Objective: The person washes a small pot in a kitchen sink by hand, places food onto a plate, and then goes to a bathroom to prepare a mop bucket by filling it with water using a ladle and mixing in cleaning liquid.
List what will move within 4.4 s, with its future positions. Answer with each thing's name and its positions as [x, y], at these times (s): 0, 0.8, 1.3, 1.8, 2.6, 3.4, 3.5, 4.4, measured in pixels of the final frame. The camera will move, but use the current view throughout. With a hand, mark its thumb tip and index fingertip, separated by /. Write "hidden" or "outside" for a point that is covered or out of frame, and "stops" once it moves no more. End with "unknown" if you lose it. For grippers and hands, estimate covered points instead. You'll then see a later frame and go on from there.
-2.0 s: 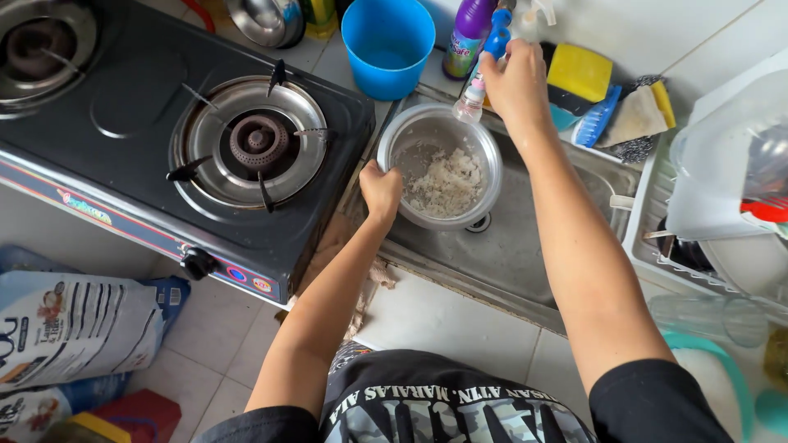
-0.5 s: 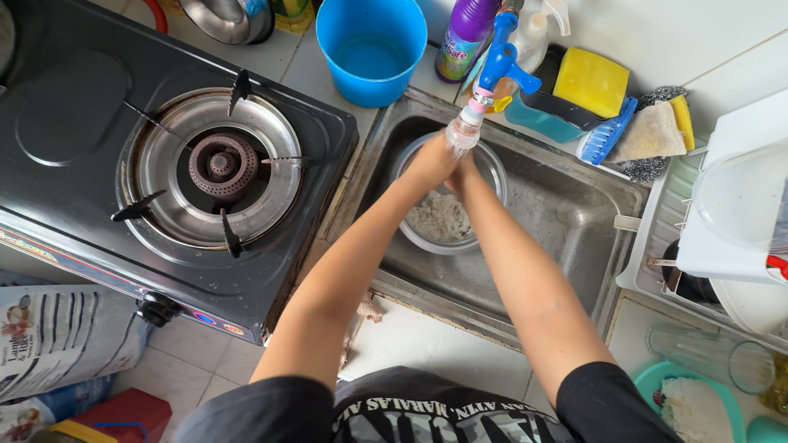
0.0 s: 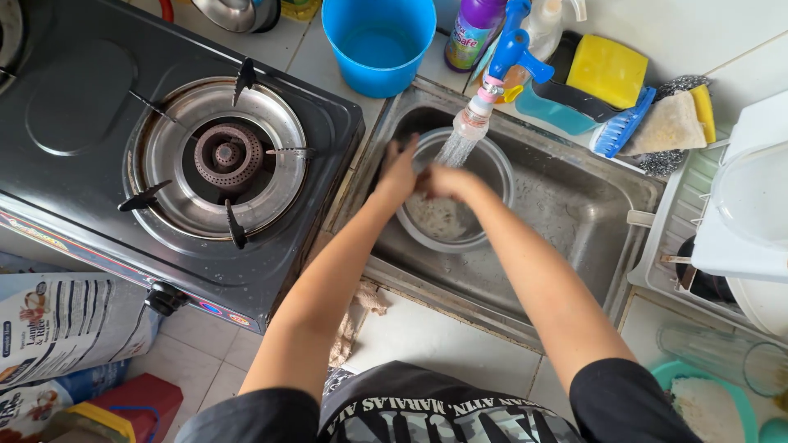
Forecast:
small silver metal pot: [451, 203] [451, 203] [451, 203] [451, 203] [456, 222] [216, 147] [183, 128] [158, 176]
blue faucet handle: [521, 57] [521, 57] [521, 57] [508, 45] [505, 54] stops
left hand: [410, 171]/[417, 139] [405, 191]/[393, 159] [464, 154]/[462, 149] [424, 178]/[401, 156] [405, 226]/[398, 224] [224, 204]/[245, 193] [207, 189]/[228, 179] [285, 214]/[278, 197]
right hand: [422, 186]/[418, 182] [425, 139]/[419, 151] [455, 134]/[444, 138] [510, 51]/[519, 32] [519, 58]/[533, 43] [342, 69]/[345, 23] [304, 42]/outside [453, 180]/[420, 156]

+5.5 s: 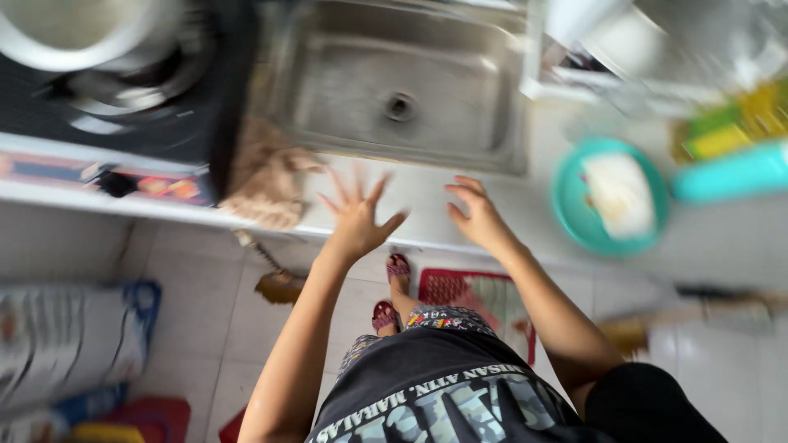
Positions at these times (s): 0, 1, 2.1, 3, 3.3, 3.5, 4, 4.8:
teal plate with rice: [609, 197] [610, 224] outside outside outside outside stops
left hand: [410, 223]/[400, 178] [529, 236]/[525, 222] outside outside outside outside outside outside
right hand: [448, 207]/[447, 188] [608, 266]/[608, 265] outside outside outside outside outside outside

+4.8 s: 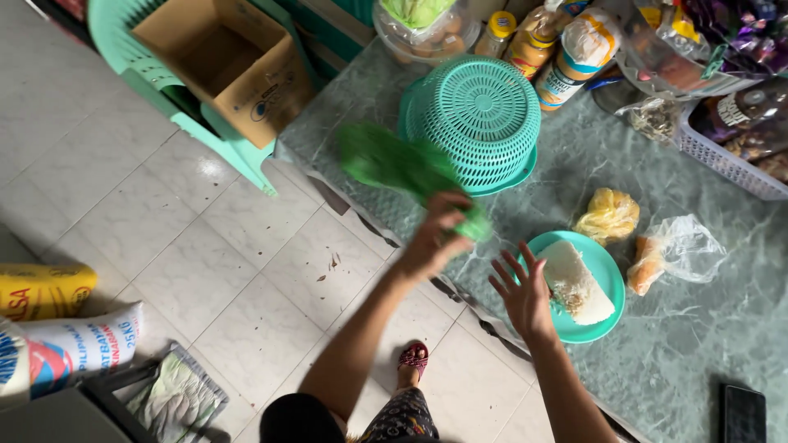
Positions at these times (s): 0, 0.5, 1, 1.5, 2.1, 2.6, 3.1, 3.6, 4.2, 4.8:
green cloth: [409, 172] [540, 333] outside outside outside outside hidden hidden hidden hidden
left hand: [466, 234]/[467, 221] [573, 328]/[579, 301] outside/[692, 438] outside outside outside outside outside outside outside
right hand: [536, 265]/[519, 248] [576, 317]/[557, 305] outside outside outside outside outside outside outside outside

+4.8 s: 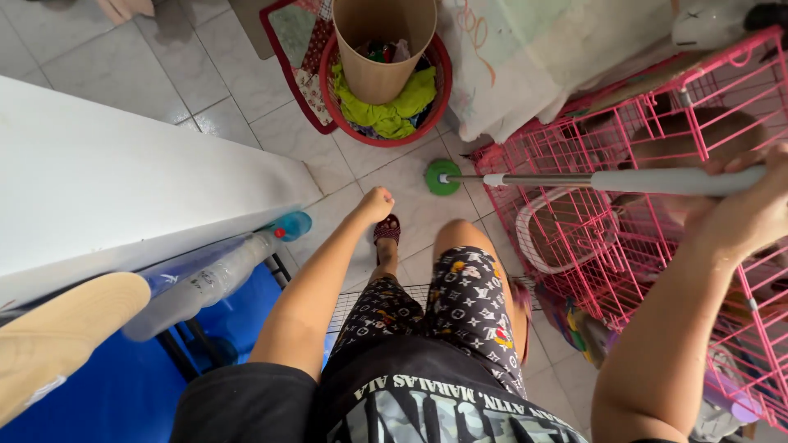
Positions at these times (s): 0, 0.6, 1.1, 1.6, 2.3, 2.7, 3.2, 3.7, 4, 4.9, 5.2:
spin mop with grey handle and green head: [603, 181] [568, 117] [589, 104] [591, 79] [528, 85] [475, 114] [435, 139] [408, 151] [415, 139] [427, 151] [420, 153]
red laundry basket with clothes: [385, 96] [385, 96] [390, 86] [388, 180] [359, 260] [320, 297] stops
beige trash bin: [383, 43] [383, 43] [383, 43] [395, 134] [360, 222] [355, 232] [336, 245] [299, 268] stops
left hand: [392, 201]/[388, 197] [398, 164]/[399, 165] [402, 143]/[396, 149] [392, 229]/[388, 236] [338, 289]/[338, 291] [361, 279]/[351, 276] [352, 289]/[351, 285] [346, 291]/[342, 293] [328, 293]/[326, 300] [327, 293]/[322, 295] [328, 291]/[322, 293]
right hand: [770, 166]/[748, 183] [673, 43]/[666, 46] [680, 45]/[667, 63] [648, 48]/[635, 67] [608, 29]/[596, 53] [531, 99]/[533, 113] [474, 169]/[482, 170] [435, 196]/[446, 195] [451, 171]/[462, 185] [418, 201]/[425, 203] [403, 202]/[409, 202]

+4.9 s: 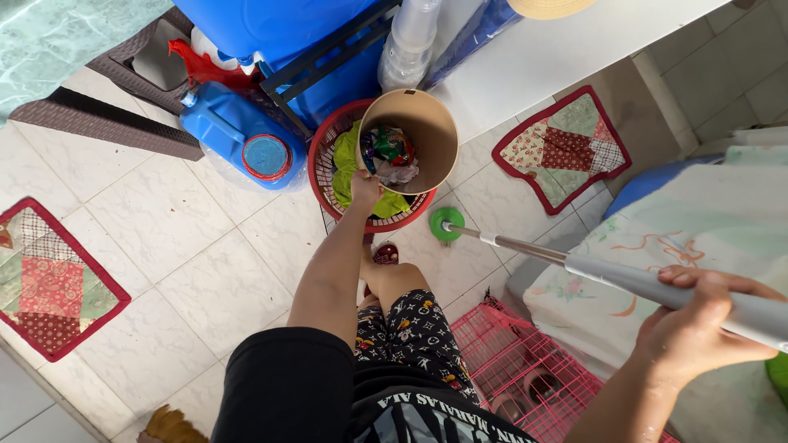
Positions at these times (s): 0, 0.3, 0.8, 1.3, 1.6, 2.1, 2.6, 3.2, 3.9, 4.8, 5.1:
spin mop with grey handle and green head: [576, 263] [570, 255] [559, 244] [575, 249] [626, 267] outside outside outside outside outside outside
left hand: [377, 177]/[369, 172] [377, 178]/[370, 171] [378, 175]/[374, 170] [380, 175]/[374, 170] [401, 186]/[382, 187] [589, 212]/[600, 201] outside outside outside outside outside
right hand: [703, 287]/[708, 295] [694, 271]/[703, 278] [676, 251]/[680, 259] [712, 259]/[718, 267] outside/[787, 323] outside outside outside outside outside outside

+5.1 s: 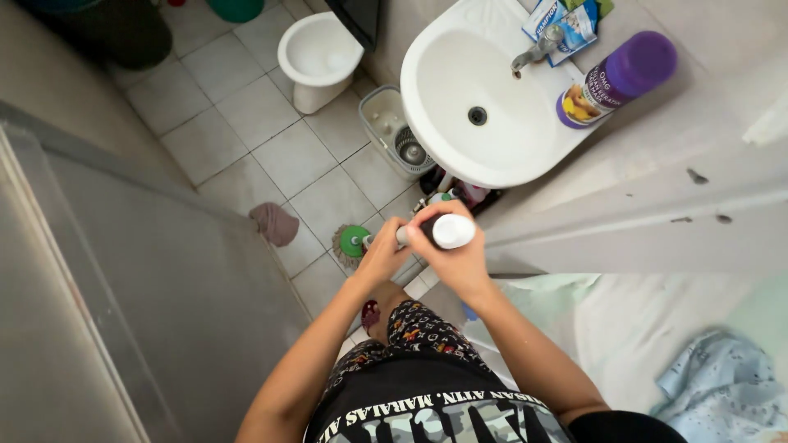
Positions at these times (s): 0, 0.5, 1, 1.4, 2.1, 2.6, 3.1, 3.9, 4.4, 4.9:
spin mop with grey handle and green head: [405, 235] [434, 178] [462, 142] [464, 171] [490, 233] [542, 269] [435, 245] stops
left hand: [417, 244]/[409, 226] [445, 162]/[440, 143] [475, 90]/[471, 83] [448, 95]/[453, 89] [436, 141]/[444, 118] [421, 138]/[426, 126] [361, 120]/[363, 116] [328, 119]/[328, 118] [332, 136]/[331, 135] [321, 134]/[321, 134]
right hand: [411, 227]/[423, 216] [481, 88]/[498, 45] outside [770, 170]/outside [435, 110]/[473, 95] [537, 176]/[568, 179] [524, 186]/[544, 164] [384, 158]/[386, 157] [399, 162]/[396, 175] [393, 155]/[389, 156]

